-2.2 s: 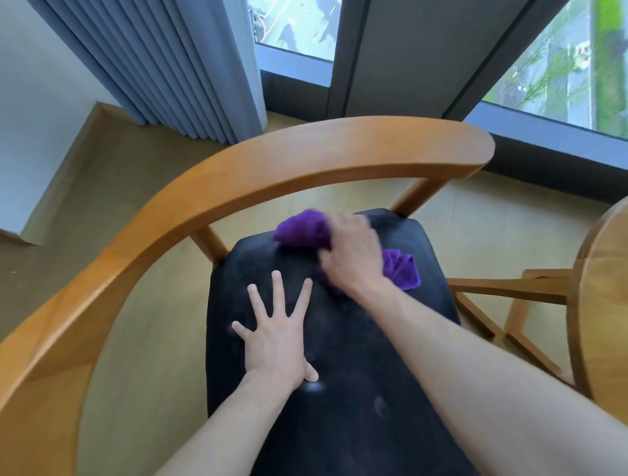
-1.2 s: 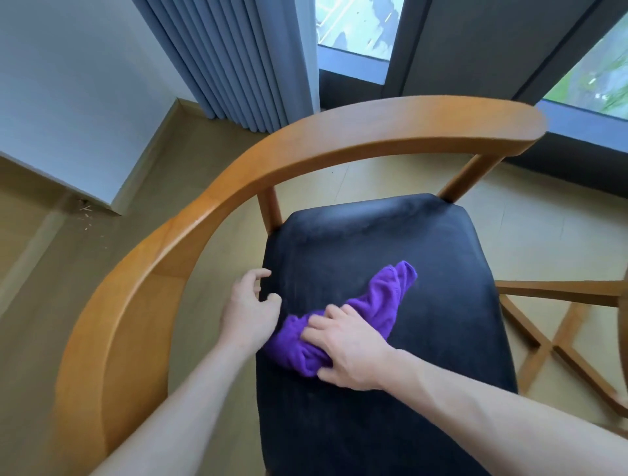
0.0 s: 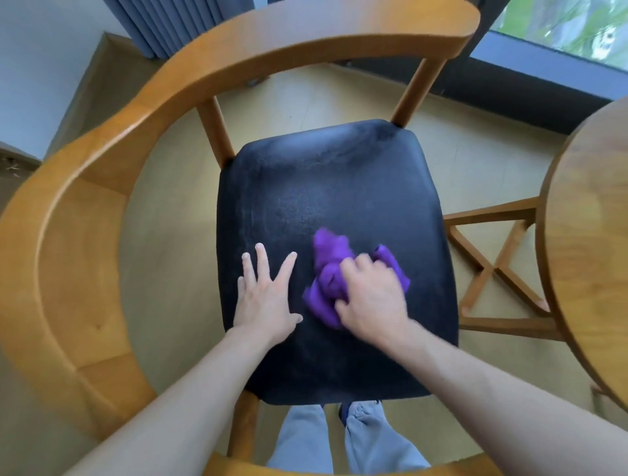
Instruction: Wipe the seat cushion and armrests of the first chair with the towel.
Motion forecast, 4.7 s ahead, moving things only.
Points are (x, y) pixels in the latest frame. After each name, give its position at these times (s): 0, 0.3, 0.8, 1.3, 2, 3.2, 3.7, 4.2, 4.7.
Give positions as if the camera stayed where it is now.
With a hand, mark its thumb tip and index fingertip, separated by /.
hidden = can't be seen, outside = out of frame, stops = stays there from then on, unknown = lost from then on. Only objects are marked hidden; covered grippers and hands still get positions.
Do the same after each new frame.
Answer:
purple towel: (345, 278) (353, 294) (276, 305) (318, 333) outside outside outside outside outside
left hand: (298, 313)/(289, 249) (289, 314)/(280, 258) (247, 344)/(232, 320) (299, 313)/(281, 287) outside outside outside/(484, 468) outside/(356, 460) outside/(345, 475)
right hand: (345, 302)/(352, 280) (359, 282)/(360, 261) (258, 345)/(257, 322) (310, 330)/(292, 315) (485, 466)/(494, 453) outside outside outside/(394, 457) outside/(418, 459)

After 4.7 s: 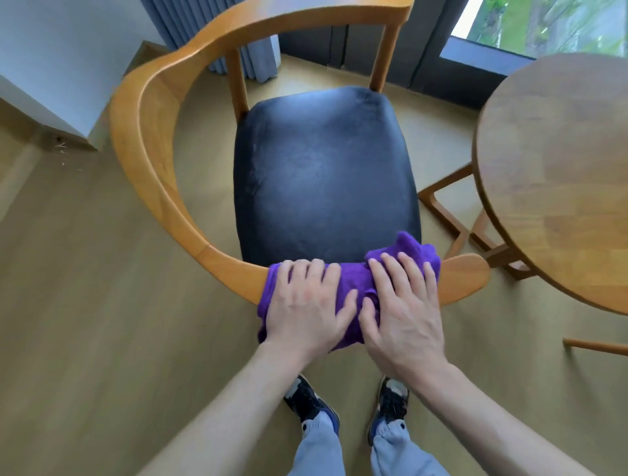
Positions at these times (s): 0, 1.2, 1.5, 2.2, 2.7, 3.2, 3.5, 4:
purple towel: (351, 292) (147, 166) (155, 165) (184, 73) (173, 60) (125, 118) (166, 203) (137, 144)
left hand: (349, 290)/(326, 280) (166, 192)/(135, 162) (170, 167)/(123, 138) (183, 60)/(194, 74) (178, 65)/(183, 56) (145, 137)/(133, 111) (198, 232)/(169, 214) (149, 139)/(140, 126)
right hand: (367, 298)/(377, 265) (146, 218)/(157, 154) (168, 198)/(155, 140) (175, 35)/(185, 34) (161, 47)/(169, 43) (125, 131)/(135, 103) (148, 169)/(167, 142) (113, 118)/(116, 119)

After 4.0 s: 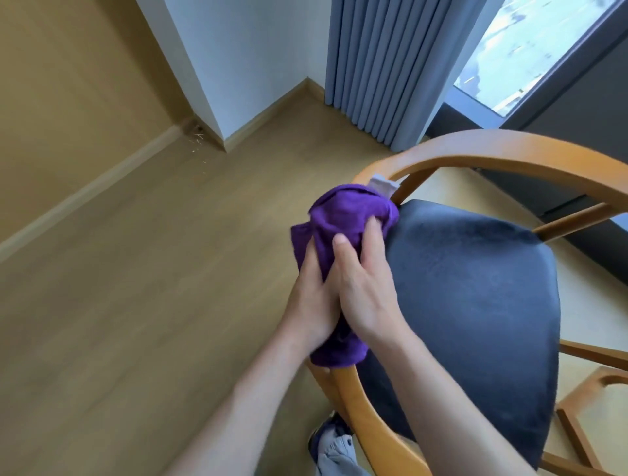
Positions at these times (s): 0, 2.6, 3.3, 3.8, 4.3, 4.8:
purple towel: (341, 260) (264, 305) (320, 239) (301, 252) (309, 314) (312, 324)
left hand: (353, 259)/(341, 231) (260, 287)/(262, 281) (330, 204)/(336, 198) (320, 220)/(321, 204) (312, 284)/(294, 269) (315, 279)/(308, 260)
right hand: (339, 236)/(339, 235) (360, 204)/(385, 188) (361, 211)/(380, 189) (363, 212)/(381, 189) (365, 212)/(378, 198) (346, 244)/(343, 243)

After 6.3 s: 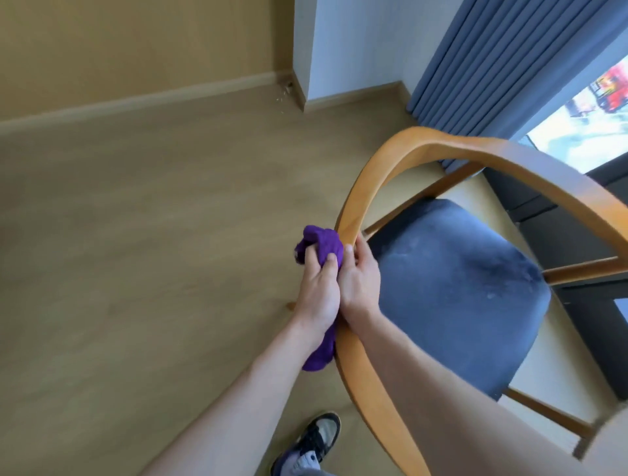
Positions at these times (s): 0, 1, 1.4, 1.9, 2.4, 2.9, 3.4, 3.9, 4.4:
purple towel: (320, 285) (373, 156) (428, 137) (514, 144) (559, 168) (623, 203) outside outside (557, 158)
left hand: (331, 253)/(331, 234) (400, 131)/(403, 129) (455, 129)/(465, 134) (537, 146)/(552, 154) (597, 172)/(596, 188) outside outside (620, 207)/(625, 206) (562, 169)/(575, 169)
right hand: (349, 244)/(338, 228) (445, 130)/(457, 144) (462, 136)/(472, 147) (535, 158)/(564, 174) outside (611, 224)/outside (621, 221)/outside (612, 224)/(627, 257) (609, 229)/(616, 256)

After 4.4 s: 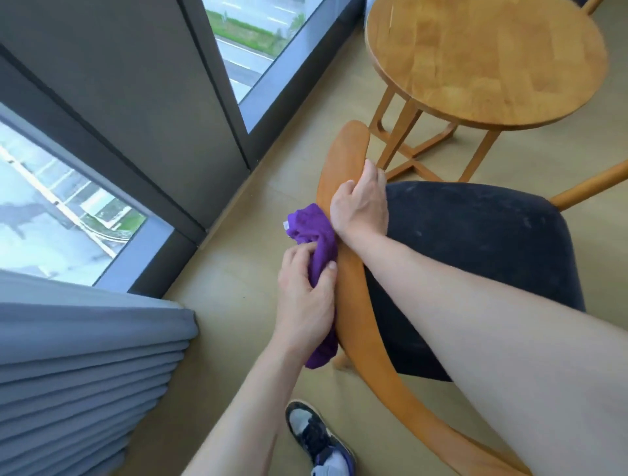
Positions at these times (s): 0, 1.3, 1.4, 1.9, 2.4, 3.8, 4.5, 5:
purple towel: (317, 275) outside outside outside outside outside outside outside
left hand: (330, 260)/(331, 249) (439, 375)/(437, 363) (487, 396)/(488, 395) outside outside outside outside outside
right hand: (353, 180)/(368, 163) outside/(487, 435) outside/(532, 460) outside outside outside outside outside

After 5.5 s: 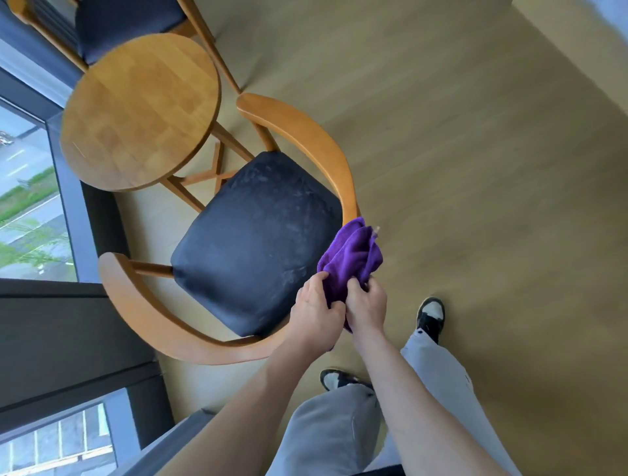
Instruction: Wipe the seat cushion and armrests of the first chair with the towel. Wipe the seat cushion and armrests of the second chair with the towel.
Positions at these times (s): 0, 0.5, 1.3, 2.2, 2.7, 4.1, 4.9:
purple towel: (348, 267) (357, 197) (285, 116) (219, 15) outside outside (99, 13)
left hand: (334, 303)/(324, 273) (364, 218)/(331, 195) (292, 104)/(255, 110) (210, 39)/(210, 44) outside outside (121, 29)/(107, 41)
right hand: (351, 285)/(345, 284) (354, 197)/(362, 199) (272, 109)/(279, 115) outside/(202, 6) outside outside (101, 22)/(84, 20)

